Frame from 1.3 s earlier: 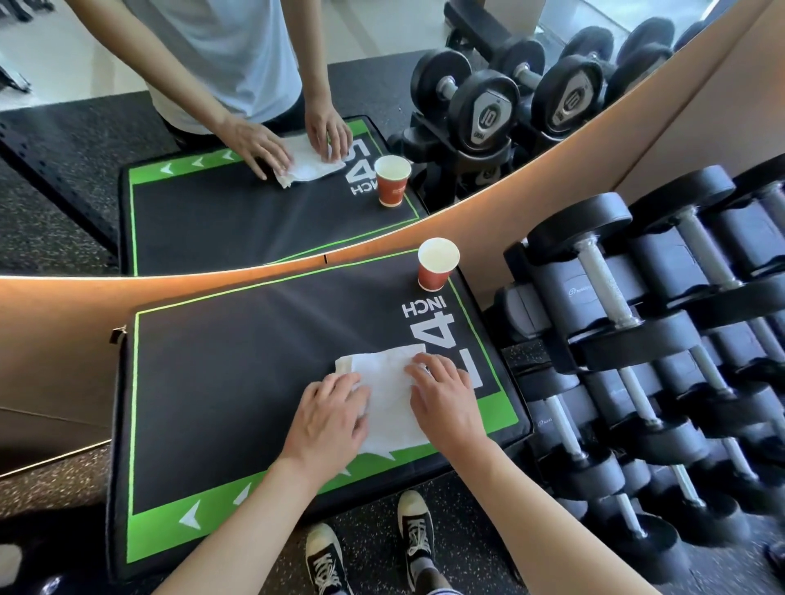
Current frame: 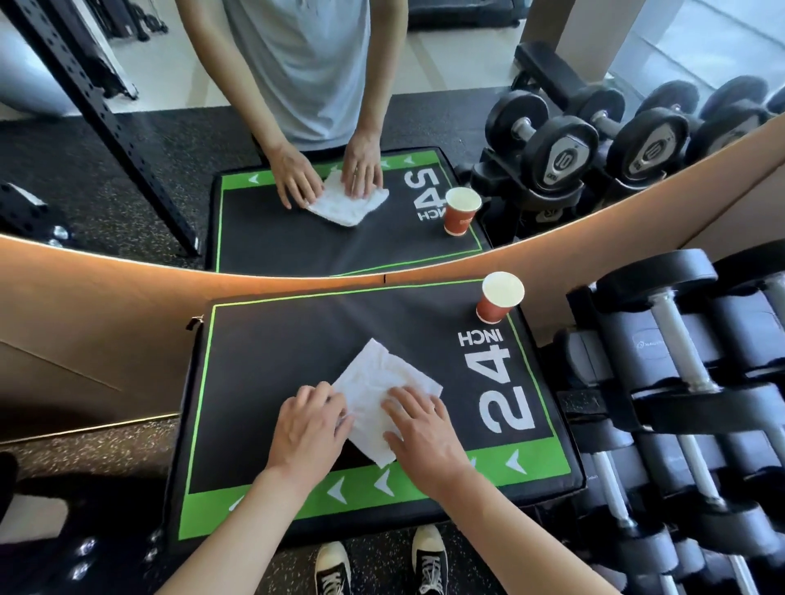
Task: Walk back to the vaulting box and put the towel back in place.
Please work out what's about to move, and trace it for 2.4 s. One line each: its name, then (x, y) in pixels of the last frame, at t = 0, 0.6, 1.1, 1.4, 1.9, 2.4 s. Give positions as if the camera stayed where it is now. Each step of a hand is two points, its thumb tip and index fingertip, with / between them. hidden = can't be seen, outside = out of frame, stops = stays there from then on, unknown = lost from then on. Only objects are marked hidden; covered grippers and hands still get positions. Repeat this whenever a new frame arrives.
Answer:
white folded towel: (380, 399) (297, 415) (262, 393) (262, 392) (244, 344) (239, 338)
left hand: (349, 415)/(338, 418) (268, 429)/(278, 420) (233, 435)/(237, 417) (261, 433)/(257, 399) (231, 379)/(238, 348) (222, 382)/(225, 350)
right hand: (390, 431)/(384, 401) (323, 425)/(313, 410) (304, 391)/(275, 370) (288, 417)/(274, 396) (254, 367)/(251, 343) (250, 370)/(247, 341)

